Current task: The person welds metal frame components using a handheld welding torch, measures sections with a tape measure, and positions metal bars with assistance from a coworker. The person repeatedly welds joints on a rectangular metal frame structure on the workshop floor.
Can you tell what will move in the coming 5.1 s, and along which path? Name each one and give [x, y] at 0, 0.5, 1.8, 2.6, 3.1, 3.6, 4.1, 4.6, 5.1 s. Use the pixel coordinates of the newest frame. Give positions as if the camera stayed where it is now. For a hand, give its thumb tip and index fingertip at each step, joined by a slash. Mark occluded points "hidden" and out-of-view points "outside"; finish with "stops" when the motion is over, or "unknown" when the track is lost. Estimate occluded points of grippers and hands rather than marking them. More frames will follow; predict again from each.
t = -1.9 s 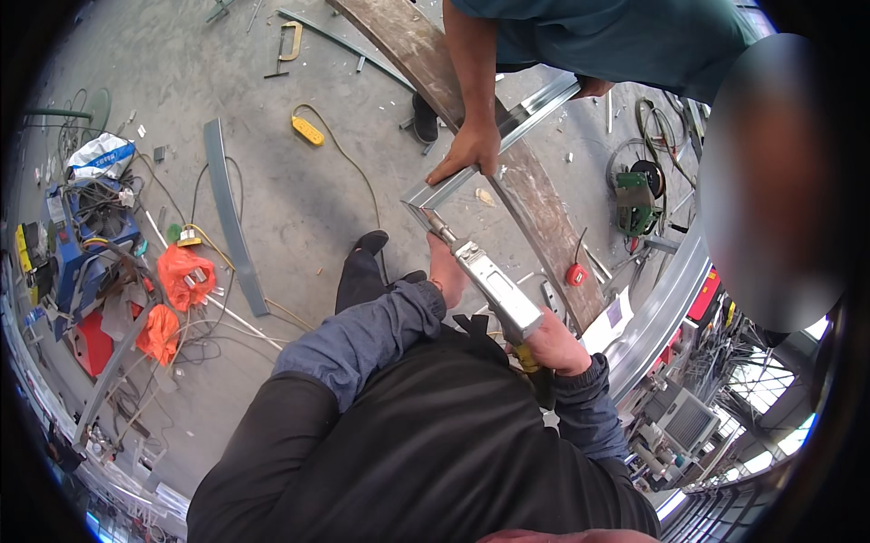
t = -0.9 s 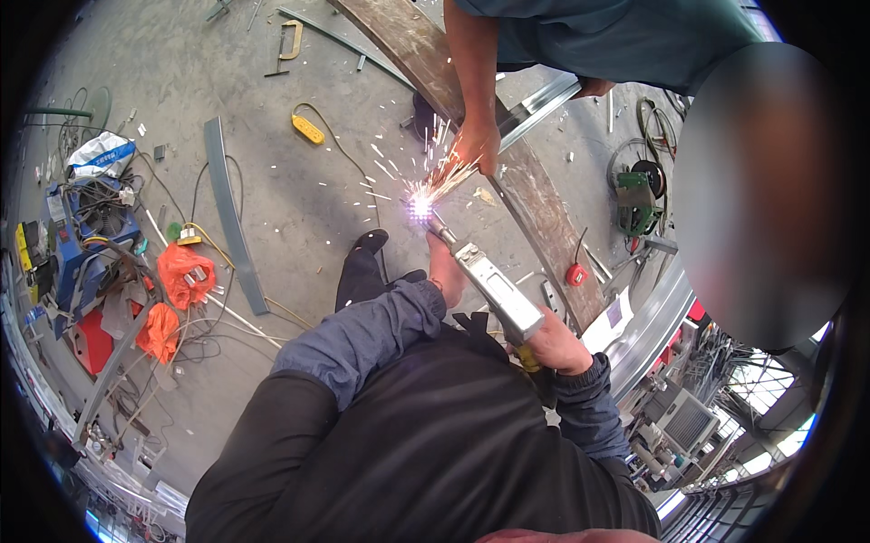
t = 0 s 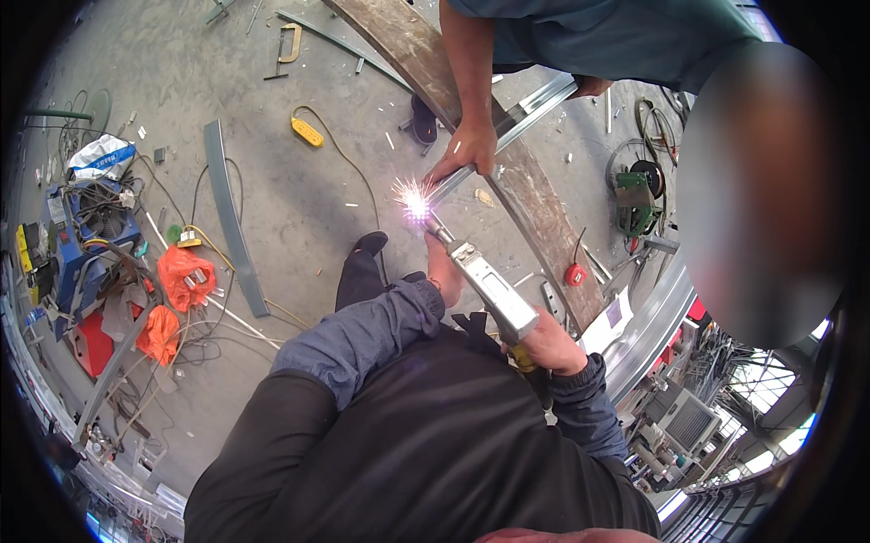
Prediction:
silver welding torch with yellow handle: [493, 289] [494, 292] [577, 485] [664, 441] [662, 368] hidden hidden hidden hidden
large rectangular metal frame: [544, 231] [543, 231] [619, 273] [636, 281] [640, 295] [633, 284] [625, 248] [622, 253] [615, 280]
left hand: [473, 238]/[448, 230] [433, 226]/[457, 236] [434, 204]/[421, 210] [475, 269]/[465, 280] [496, 290]/[483, 287] [455, 293]/[449, 288] [468, 302]/[471, 296] [490, 301]/[487, 294] [364, 404]/[346, 390]
right hand: [507, 325]/[490, 309] [506, 327]/[491, 311] [564, 489]/[560, 479] [650, 445]/[658, 443] [653, 374]/[655, 368] [636, 335]/[630, 332] [613, 336]/[614, 330] [622, 385]/[623, 382] [522, 403]/[524, 391]

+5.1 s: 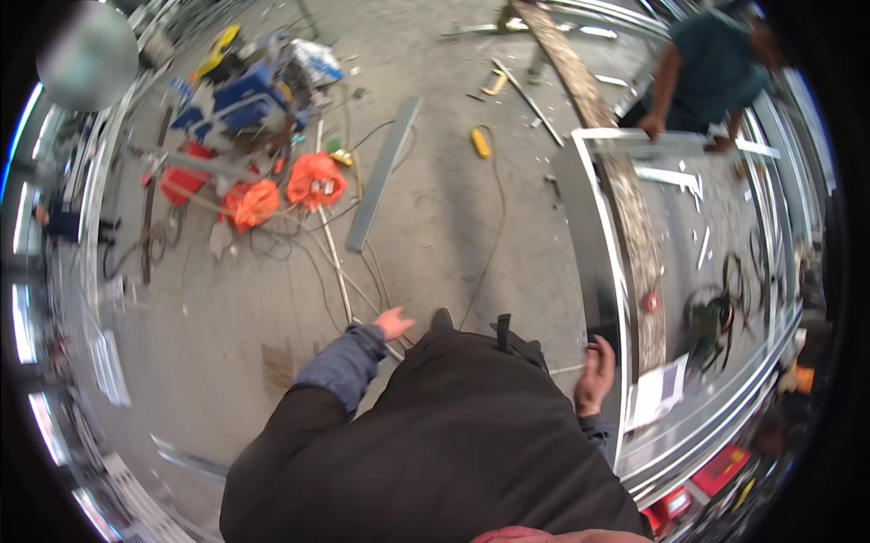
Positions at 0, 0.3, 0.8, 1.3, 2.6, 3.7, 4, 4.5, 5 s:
large rectangular metal frame: [687, 278] [700, 209] stops
galvanized metal channel bar: [382, 172] [382, 172] [382, 172] [382, 172] [348, 221] [271, 514] outside [530, 532] [565, 540]
left hand: [414, 322]/[401, 309] [346, 381]/[341, 382] [402, 369]/[405, 375] [402, 289]/[390, 291] [397, 276]/[388, 285] [356, 483]/[350, 507] [422, 530]/[438, 530] outside outside
right hand: [591, 351]/[597, 338] [508, 279]/[508, 268] [473, 193]/[476, 195] [382, 200]/[380, 196] [337, 219]/[305, 220] [268, 542]/outside outside outside outside

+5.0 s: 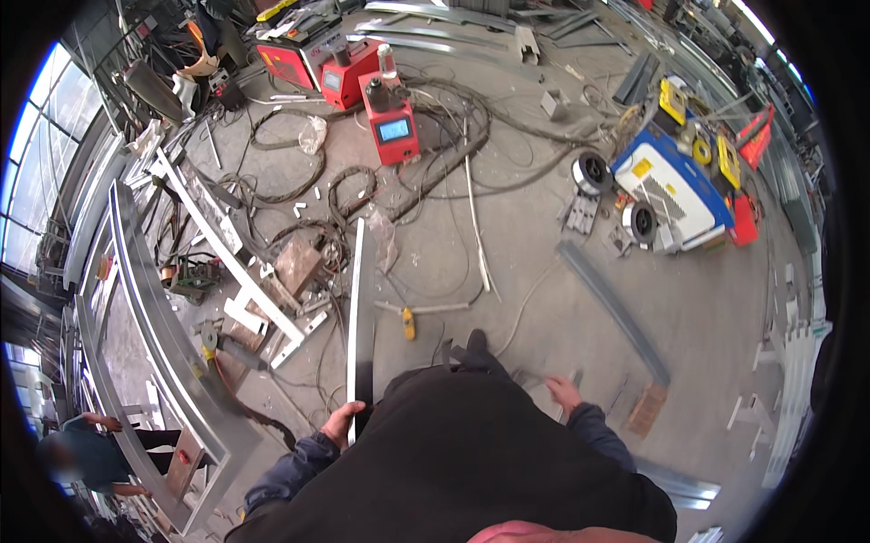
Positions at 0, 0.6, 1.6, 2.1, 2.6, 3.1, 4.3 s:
galvanized metal channel bar: [362, 326] [310, 214] [231, 166] [194, 138] [175, 136] [154, 152] [108, 189]
left hand: [359, 403]/[372, 407] [310, 251]/[326, 256] [230, 152]/[241, 151] [190, 127]/[198, 125] [173, 122]/[179, 122] [158, 131]/[163, 132] [109, 171]/[115, 170]
right hand: [547, 381]/[543, 385] [379, 166]/[373, 177] [244, 90]/[248, 93] [206, 86]/[206, 84] [181, 92]/[179, 94] [158, 107]/[159, 110] [111, 178]/[116, 184]

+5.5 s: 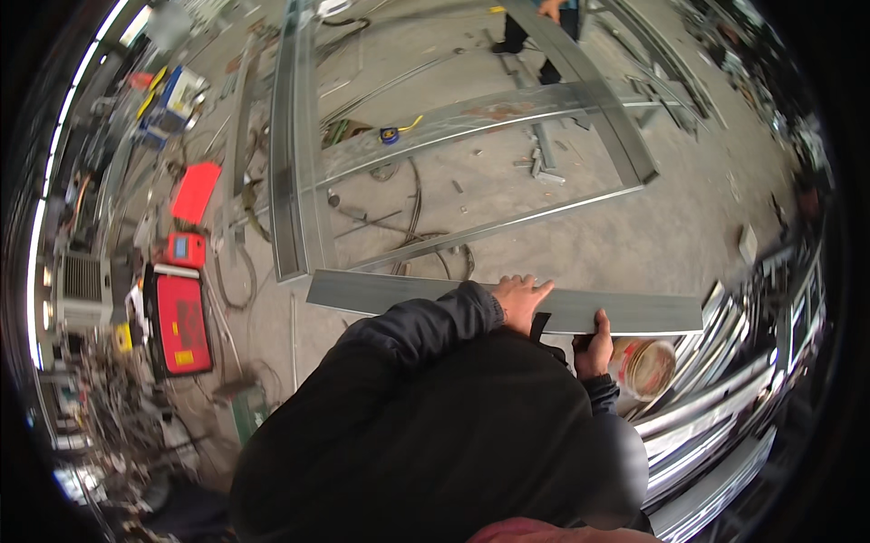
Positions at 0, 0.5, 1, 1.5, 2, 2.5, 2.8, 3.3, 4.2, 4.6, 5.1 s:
galvanized metal channel bar: [506, 303] [519, 291] [510, 263] [508, 253] [544, 229] [544, 215] [539, 217] [506, 228] [458, 232] [454, 236] [429, 245]
left hand: [536, 340]/[550, 281] [564, 298]/[562, 279] [527, 267]/[540, 252] [505, 250]/[523, 236] [492, 244]/[510, 231] [491, 236]/[505, 225] [486, 234]/[498, 223] [444, 253]/[450, 233] [398, 312]/[373, 291] [405, 433]/[405, 436] [332, 419]/[333, 415]
right hand: [603, 312]/[592, 317] [623, 267]/[604, 266] [595, 222]/[581, 234] [575, 201]/[561, 212] [556, 205]/[559, 217] [546, 201]/[551, 212] [546, 199]/[555, 211] [547, 199]/[553, 210] [451, 245]/[436, 227] [427, 245]/[426, 237] [350, 269]/[346, 254]

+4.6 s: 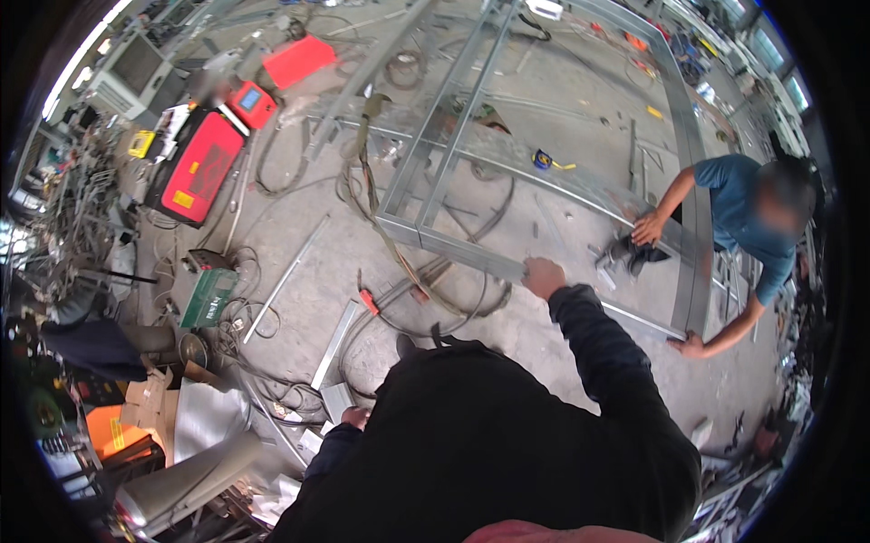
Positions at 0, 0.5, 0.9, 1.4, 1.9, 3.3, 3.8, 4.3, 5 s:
silver welding torch with black handle: [377, 103] [377, 103] [377, 103] [377, 103] [377, 103] [375, 62] [397, 61] [390, 75] [537, 350]
left hand: [371, 412]/[368, 414] [314, 361]/[314, 356] [353, 407]/[351, 402] [356, 352]/[355, 345] [351, 200]/[350, 191] [350, 97]/[354, 82] [315, 191]/[311, 164] [319, 289]/[328, 280] [424, 217]/[437, 206]
right hand: [526, 276]/[528, 270] [452, 250]/[455, 233] [469, 251]/[474, 227] [488, 322]/[485, 307] [469, 318]/[468, 311] [381, 169]/[377, 167] [373, 88]/[370, 93] [394, 93]/[357, 109] [524, 388]/[515, 363]

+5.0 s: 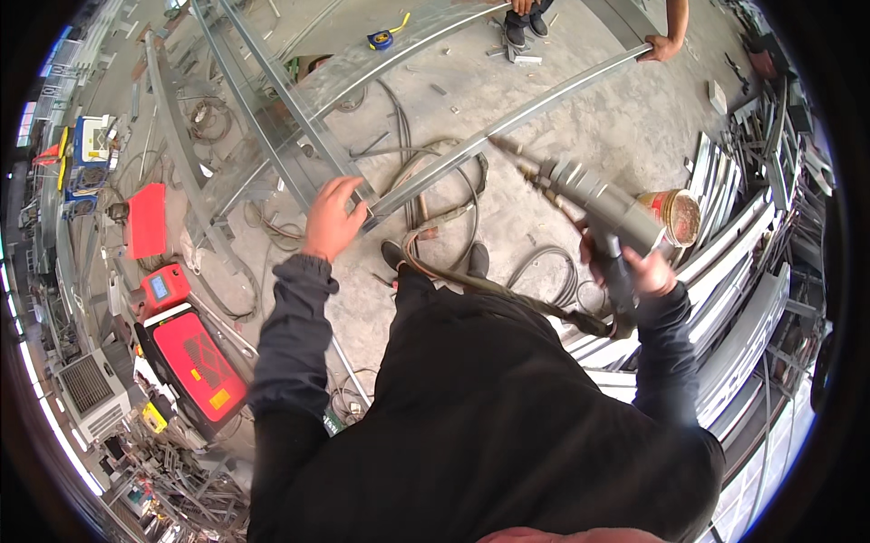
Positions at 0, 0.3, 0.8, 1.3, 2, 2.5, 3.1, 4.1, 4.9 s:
galvanized metal channel bar: [496, 129] [504, 123] [496, 130] [489, 133] [485, 135] [481, 137] [500, 128] [518, 120] [513, 123]
silver welding torch with black handle: [598, 204] [521, 266] [463, 279] [455, 282] [449, 287] [448, 289] [482, 300] [506, 178] [517, 183]
left hand: [363, 203]/[360, 182] [389, 207]/[374, 198] [403, 208]/[381, 196] [399, 206]/[390, 198] [398, 204]/[388, 195] [397, 205]/[384, 196] [397, 204]/[387, 199] [397, 207]/[386, 205] [396, 209]/[388, 208]
right hand: [625, 249]/[586, 227] [539, 293]/[525, 279] [489, 300]/[474, 280] [481, 305]/[467, 283] [475, 307]/[459, 284] [476, 309]/[460, 285] [505, 319]/[489, 298] [518, 198]/[508, 215] [525, 205]/[516, 214]

